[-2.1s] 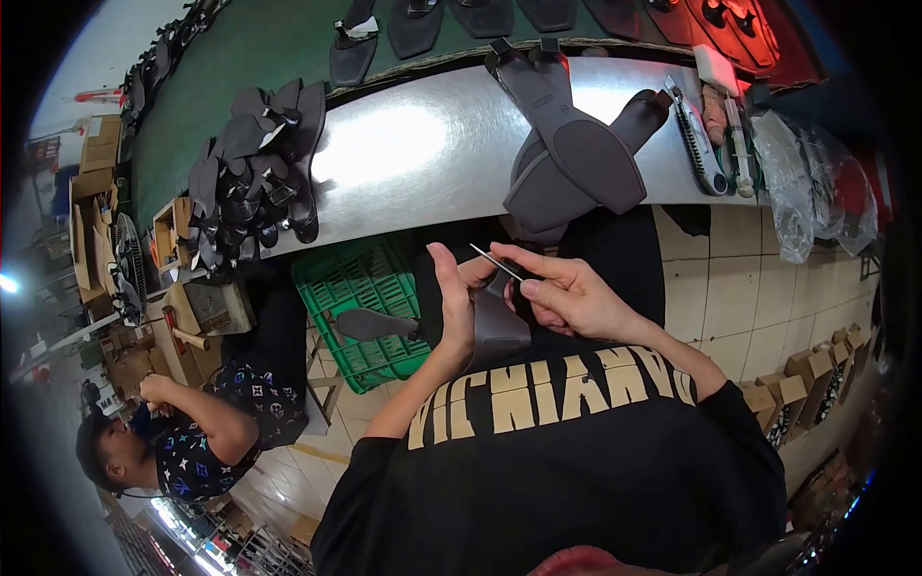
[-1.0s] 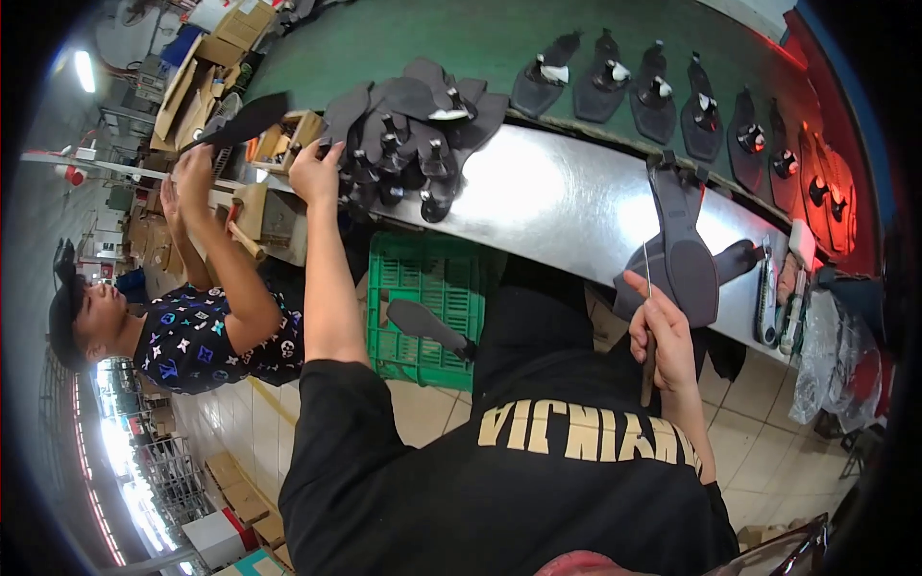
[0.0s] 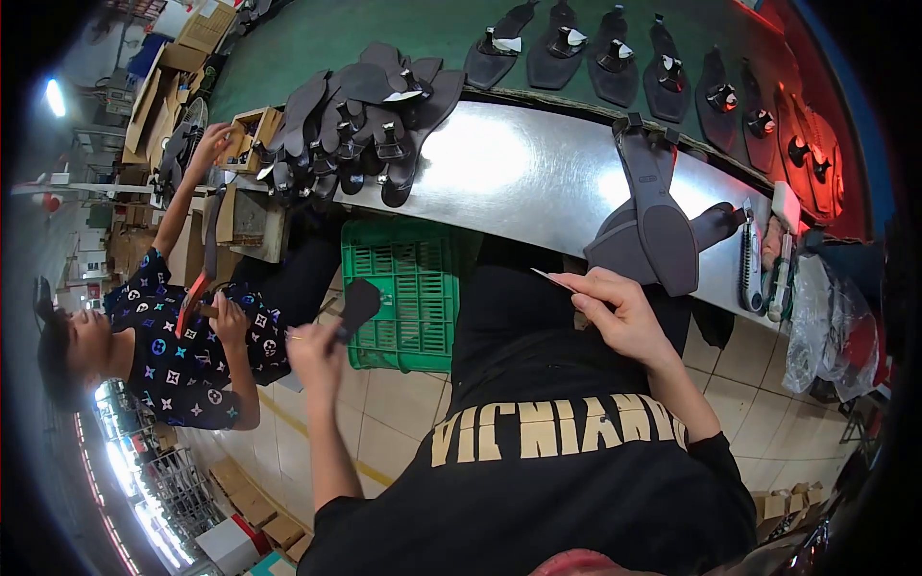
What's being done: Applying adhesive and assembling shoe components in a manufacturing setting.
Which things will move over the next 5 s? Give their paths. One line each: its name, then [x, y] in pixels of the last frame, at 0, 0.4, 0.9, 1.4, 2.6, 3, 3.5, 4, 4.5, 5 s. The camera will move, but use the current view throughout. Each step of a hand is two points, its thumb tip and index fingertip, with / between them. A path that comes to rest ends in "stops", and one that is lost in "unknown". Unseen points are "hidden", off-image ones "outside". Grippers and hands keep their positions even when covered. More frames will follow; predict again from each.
thin metal file with wooden handle: [573, 291] [586, 280] [601, 304] [618, 271] [622, 276] [621, 273] [627, 276] [703, 260] [755, 217] [749, 217]
black sole with attached heel: [353, 312] [522, 294] [565, 327] [576, 315] [574, 319] [576, 318] [578, 321] [312, 62] [318, 108] [318, 108]
black square-toed sole: [496, 50] [496, 50] [496, 50] [496, 50] [496, 50] [496, 50] [496, 50] [496, 50] [496, 50] [493, 1]
glossy black heel with white patch: [501, 43] [501, 43] [501, 43] [501, 43] [501, 43] [501, 43] [501, 43] [501, 43] [501, 43] [494, 3]
left hand: [337, 343]/[336, 324] [519, 254]/[534, 226] [583, 290]/[594, 299] [574, 274]/[586, 241] [578, 272]/[579, 240] [577, 270]/[579, 240] [581, 275]/[584, 246] [256, 128]/[227, 112] [453, 36]/[425, 18] [501, 7]/outside
right hand: [581, 295]/[559, 275] [597, 293]/[580, 240] [611, 312]/[601, 259] [603, 279]/[594, 256] [600, 266]/[592, 257] [600, 262]/[594, 258] [603, 267]/[600, 268] [706, 248]/[692, 219] [748, 225]/[759, 212] [760, 224]/[765, 200]

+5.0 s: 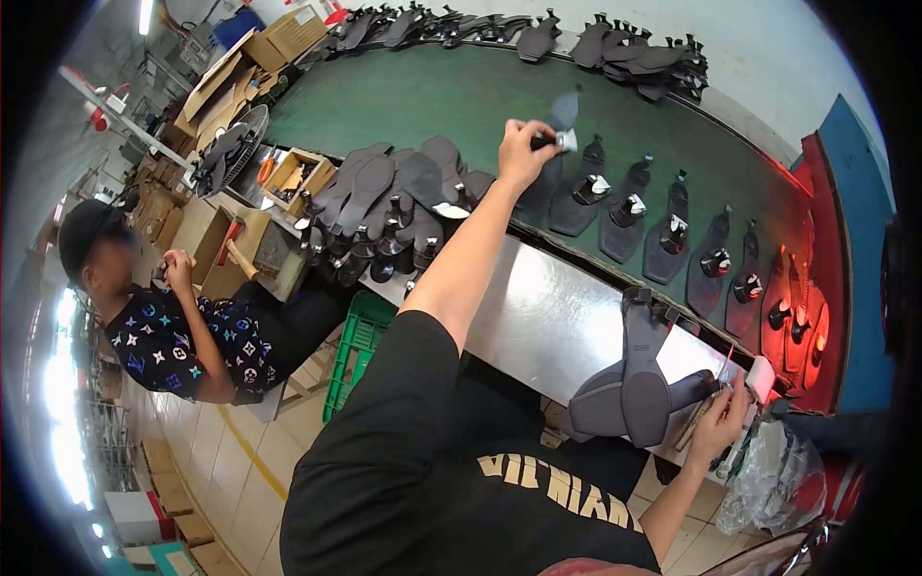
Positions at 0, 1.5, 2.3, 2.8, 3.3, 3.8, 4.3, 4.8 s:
thin metal file with wooden handle: [719, 386] [704, 409] stops
black square-toed sole: [553, 144] [585, 439] [593, 465] [590, 455] [586, 462] [585, 452] [594, 458] [578, 419]
glossy black heel with white patch: [553, 141] [555, 408] [553, 433] [564, 422] [561, 421] [561, 417] [542, 437] hidden
left hand: [559, 148]/[548, 133] [540, 412]/[556, 386] [527, 429]/[557, 413] [541, 415]/[572, 398] [544, 419]/[569, 398] [546, 416]/[570, 392] [552, 424]/[565, 418] [532, 390]/[538, 384]
right hand: [728, 392]/[738, 371] [572, 456]/[593, 422] [565, 463]/[581, 431] [568, 452]/[573, 437] [551, 463]/[567, 444] [556, 457]/[567, 449] [572, 449]/[593, 430] [621, 418]/[630, 409]

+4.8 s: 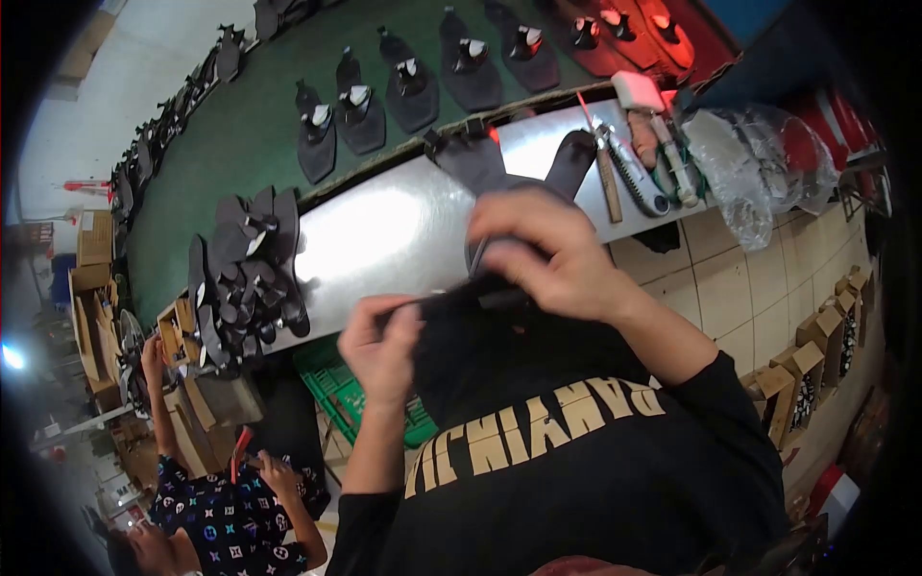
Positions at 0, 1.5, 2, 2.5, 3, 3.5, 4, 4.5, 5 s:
thin metal file with wooden handle: [602, 161] [471, 326] [458, 315] [463, 310] [480, 267] [549, 172] stops
black square-toed sole: [468, 292] [509, 218] [514, 251] [353, 195] [210, 222] [220, 250] stops
glossy black heel with white patch: hidden [425, 321] [417, 326] [429, 308] [276, 302] hidden hidden hidden hidden
black square-toed sole: [316, 135] [316, 135] [316, 135] [316, 135] [316, 135] [316, 135] [291, 136] [492, 241] [540, 225]
glossy black heel with white patch: [316, 121] [316, 121] [316, 121] [316, 121] [316, 121] [316, 121] [281, 133] [455, 284] [192, 328]
left hand: [406, 309]/[405, 300] [353, 301]/[419, 291] [333, 319]/[415, 298] [393, 271]/[417, 292] [222, 297]/[246, 277] [185, 263]/[178, 261] [294, 132]/[283, 129] [431, 305]/[421, 268] [210, 318]/[192, 313]
right hand: [494, 256]/[494, 241] [479, 331]/[458, 289] [473, 325]/[467, 317] [467, 320]/[469, 312] [479, 260]/[482, 256] [567, 191]/[552, 162] [573, 183]/[560, 149] [500, 242]/[468, 210] [527, 224]/[532, 203]

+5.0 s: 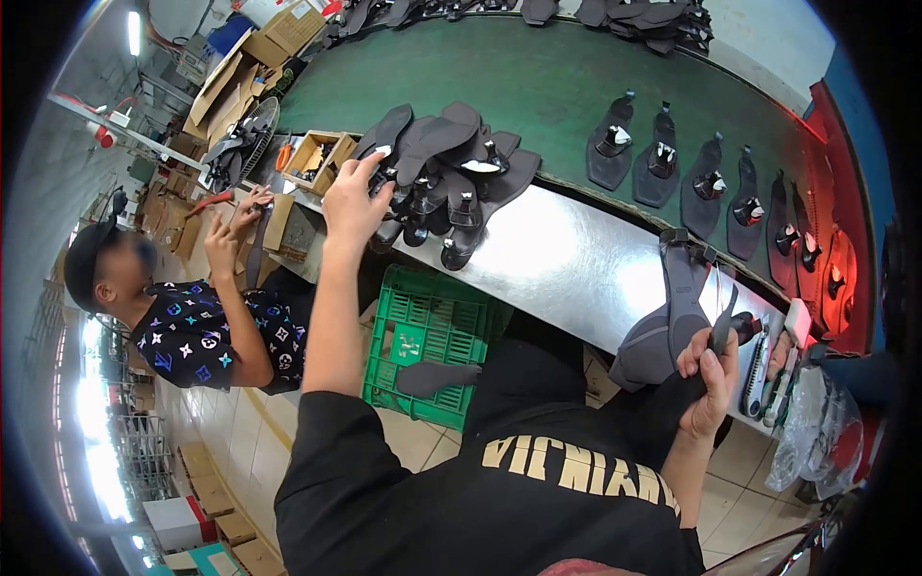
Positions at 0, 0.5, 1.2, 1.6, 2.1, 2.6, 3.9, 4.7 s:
black square-toed sole: [706, 360] [685, 371] [676, 373] [645, 366] [628, 375] [649, 374] [642, 370] [681, 323]
glossy black heel with white patch: [377, 173] [385, 194] [387, 190] [575, 357] [586, 345] [593, 357] [602, 392] [620, 330]
left hand: [392, 180]/[380, 160] [397, 191]/[402, 179] [403, 170]/[403, 162] [577, 345]/[588, 339] [570, 342]/[583, 316] [581, 340]/[592, 327] [595, 351]/[612, 375] [583, 340]/[596, 316]
right hand: [708, 355]/[715, 343] [689, 353]/[702, 350] [684, 349]/[693, 351] [636, 384]/[659, 352] [625, 395]/[639, 355] [627, 393]/[650, 354] [622, 376]/[613, 358] [742, 284]/[754, 276]

